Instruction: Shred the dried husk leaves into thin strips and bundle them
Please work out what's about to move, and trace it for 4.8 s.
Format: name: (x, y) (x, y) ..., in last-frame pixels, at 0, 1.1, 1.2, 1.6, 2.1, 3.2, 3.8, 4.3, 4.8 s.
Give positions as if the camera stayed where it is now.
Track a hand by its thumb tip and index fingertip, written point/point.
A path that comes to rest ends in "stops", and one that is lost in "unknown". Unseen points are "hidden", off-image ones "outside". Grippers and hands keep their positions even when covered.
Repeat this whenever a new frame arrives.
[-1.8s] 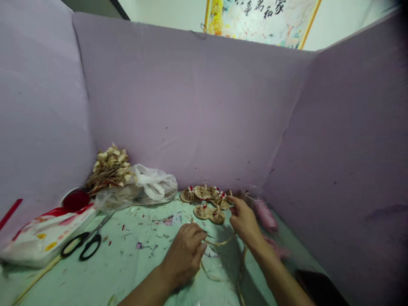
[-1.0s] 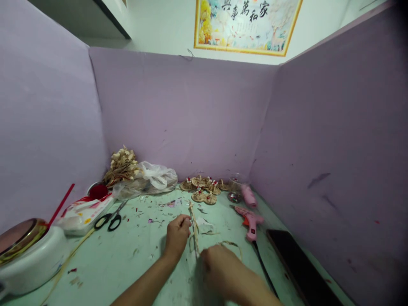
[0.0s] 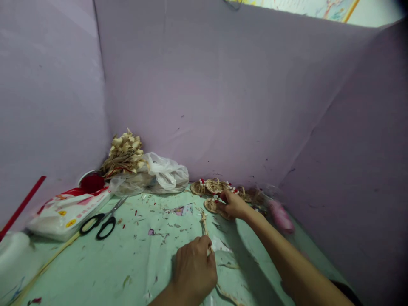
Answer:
knotted husk cord: (210, 251) (243, 255) stops
small woven husk sandal: (225, 212) (229, 239) (229, 240) (228, 241) (227, 236) (225, 218) stops
small woven husk sandal: (212, 205) (215, 222) (215, 223) (216, 223) (220, 220) (220, 205) stops
left hand: (210, 253)/(212, 250) (218, 217)/(221, 209) (218, 216)/(221, 210) (218, 221)/(218, 205) (220, 210)/(223, 206) (199, 204)/(202, 198) (197, 201)/(198, 209) (163, 199)/(165, 208) unknown
right hand: (220, 205)/(220, 199) (224, 214)/(222, 207) (225, 214)/(223, 208) (226, 215)/(225, 203) (232, 214)/(225, 204) (241, 222)/(235, 212) (248, 214)/(243, 205) (225, 252)/(217, 251) (235, 237)/(235, 246)

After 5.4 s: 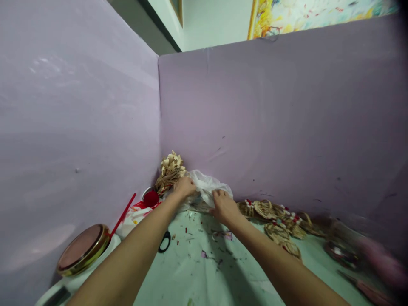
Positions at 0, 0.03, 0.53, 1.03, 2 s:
left hand: (193, 187)/(195, 188) (193, 187)/(196, 186) (191, 180)/(195, 179) (185, 175)/(190, 173) (188, 184)/(197, 183)
right hand: (212, 209)/(212, 195) (211, 208)/(212, 193) (207, 193)/(202, 184) (223, 176)/(218, 174) (227, 195)/(226, 197)

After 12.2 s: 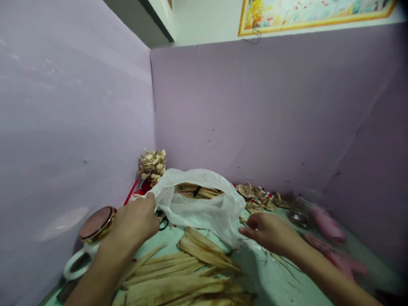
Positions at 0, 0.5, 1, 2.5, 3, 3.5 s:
white plastic bag: (199, 201) (201, 185) (202, 185) (197, 204) (197, 187) (208, 195)
bunch of curly dried husks: (152, 165) (152, 165) (152, 165) (176, 147) (202, 220) (177, 210)
left hand: (157, 215)/(153, 206) (155, 181)/(157, 177) (193, 164)/(199, 161) (173, 152)/(170, 148) (189, 216)/(194, 208) (164, 208)/(169, 203)
right hand: (239, 233)/(249, 239) (247, 160)/(244, 165) (209, 158)/(213, 143) (209, 206)/(212, 198) (223, 173)/(220, 174) (227, 171)/(223, 174)

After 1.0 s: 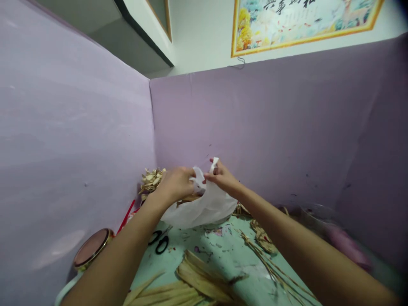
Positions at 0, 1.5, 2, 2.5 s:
white plastic bag: (199, 204) (197, 224) (196, 204) (207, 214)
bunch of curly dried husks: (152, 181) (172, 166) (195, 245) (172, 232)
left hand: (188, 182)/(195, 178) (169, 170)/(167, 167) (184, 240)/(189, 231) (159, 231)/(166, 224)
right hand: (205, 175)/(209, 159) (209, 226)/(213, 216) (222, 190)/(219, 190) (226, 187)/(221, 190)

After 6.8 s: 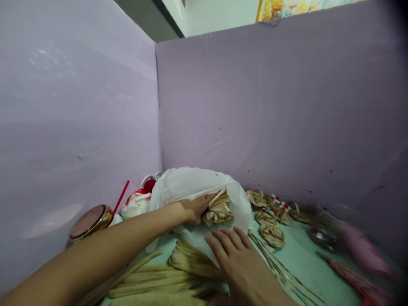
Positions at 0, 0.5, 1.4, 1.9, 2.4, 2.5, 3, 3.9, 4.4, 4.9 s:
white plastic bag: (198, 200) (199, 200) (200, 202) (203, 188) (205, 196) (202, 197) (205, 193) (198, 193) (201, 198) (196, 200)
broad dried husk leaf: (193, 261) (193, 261) (193, 261) (193, 261) (193, 261) (193, 261) (193, 261) (193, 261) (193, 261) (202, 287)

